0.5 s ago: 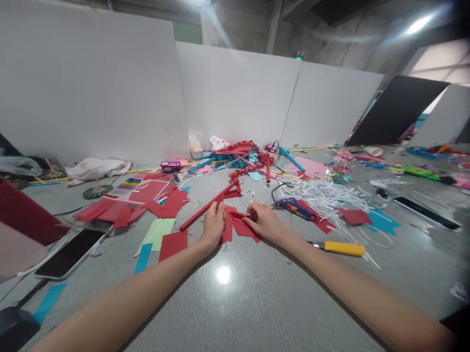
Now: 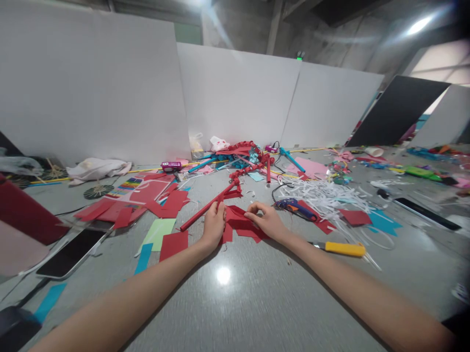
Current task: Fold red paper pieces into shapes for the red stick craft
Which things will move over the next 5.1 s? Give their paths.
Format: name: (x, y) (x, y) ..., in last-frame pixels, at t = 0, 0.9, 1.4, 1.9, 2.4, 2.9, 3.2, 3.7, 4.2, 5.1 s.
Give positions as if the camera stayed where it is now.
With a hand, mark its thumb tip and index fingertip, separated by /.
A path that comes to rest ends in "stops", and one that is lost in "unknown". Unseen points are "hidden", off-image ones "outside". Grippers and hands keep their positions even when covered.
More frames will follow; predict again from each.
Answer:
folded red paper strip: (238, 211) (245, 216) (241, 215) (251, 203) (244, 215) (243, 211) hidden hidden hidden (240, 210)
right hand: (246, 214)/(249, 217) (248, 215)/(247, 216) (244, 219)/(244, 220) (252, 205)/(252, 207) (248, 212)/(247, 217) (246, 215)/(248, 220) (247, 216)/(245, 218) (246, 217)/(243, 219) (244, 218)/(242, 209) (249, 211)/(246, 209)

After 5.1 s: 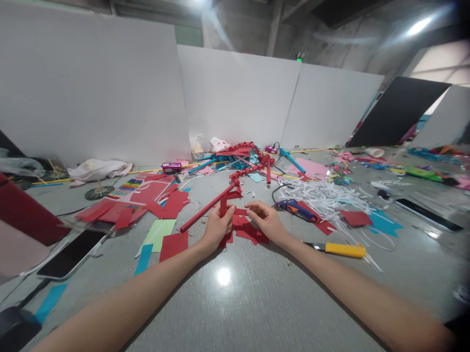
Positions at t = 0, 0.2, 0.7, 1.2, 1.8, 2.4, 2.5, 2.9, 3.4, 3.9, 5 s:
stack of folded red paper strips: (223, 205) (220, 205) (221, 205) (230, 207) (239, 208) (243, 212) (243, 213) (244, 213) (245, 214) (242, 208) (240, 217)

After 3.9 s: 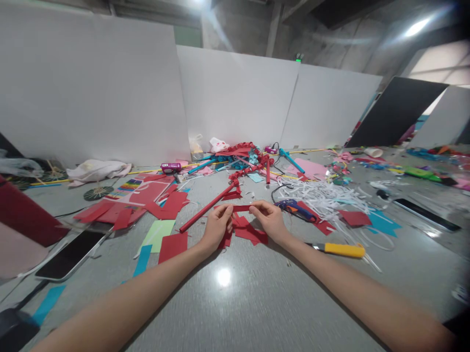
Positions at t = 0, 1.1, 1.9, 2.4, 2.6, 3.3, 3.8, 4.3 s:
stack of folded red paper strips: (241, 208) (239, 218) (242, 217) (243, 217) (242, 217) (244, 219) (239, 208) (231, 205)
left hand: (234, 206)/(235, 215) (243, 218)/(245, 226) (243, 218)/(244, 228) (244, 218)/(244, 227) (243, 218)/(244, 227) (245, 219)/(247, 228) (236, 210)/(239, 220) unknown
right hand: (251, 208)/(250, 209) (249, 213)/(248, 217) (249, 214)/(250, 221) (248, 215)/(248, 220) (248, 214)/(249, 221) (247, 216)/(249, 223) (251, 210)/(246, 211) (232, 198)/(231, 193)

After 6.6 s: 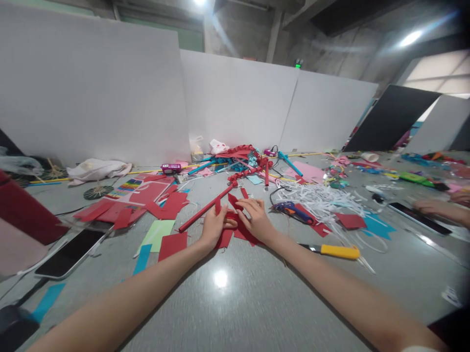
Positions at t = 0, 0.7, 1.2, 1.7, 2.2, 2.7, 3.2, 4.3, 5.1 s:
bunch of creased red paper strips: (234, 202) (231, 209) (230, 211) (229, 211) (230, 213) (231, 212) stops
small folded red paper strip: (245, 194) (245, 194) (245, 194) (245, 194) (245, 194) (245, 194) (244, 193) (236, 211) hidden
left hand: (230, 205)/(229, 209) (230, 209)/(226, 211) (226, 209)/(222, 208) (225, 208)/(220, 209) stops
right hand: (240, 212)/(234, 205) (240, 212)/(235, 208) (239, 213)/(234, 210) (238, 213)/(235, 211) (238, 215)/(234, 213) (240, 209)/(236, 209) (242, 204)/(240, 200) (248, 215)/(244, 215) (247, 219)/(243, 219)

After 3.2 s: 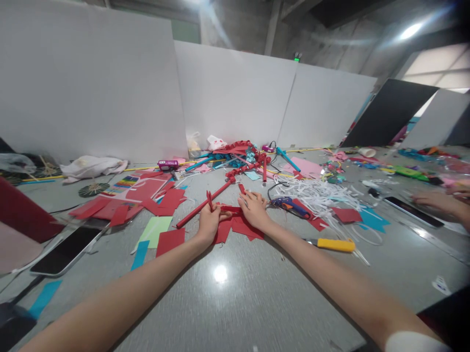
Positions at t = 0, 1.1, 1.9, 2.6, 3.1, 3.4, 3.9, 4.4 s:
small folded red paper strip: (242, 189) (234, 206) hidden hidden hidden hidden hidden hidden
right hand: (239, 199)/(238, 196) (246, 210)/(242, 210) (244, 214)/(240, 214) (244, 215)/(241, 215) (247, 208)/(244, 204) (246, 210)/(245, 211) stops

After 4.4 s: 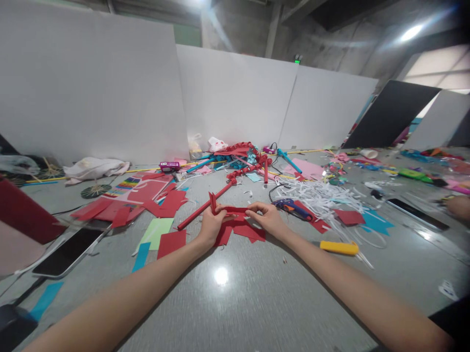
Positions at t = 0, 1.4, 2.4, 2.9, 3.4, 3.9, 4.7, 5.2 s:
stack of folded red paper strips: (213, 202) (210, 203) (210, 202) (210, 198) (237, 209) (242, 211) stops
left hand: (230, 210)/(219, 211) (228, 209)/(218, 210) (225, 213)/(217, 210) (214, 199)/(217, 210) (238, 210)/(241, 216) (243, 215)/(244, 222) (243, 216)/(244, 226) (243, 215)/(241, 227)

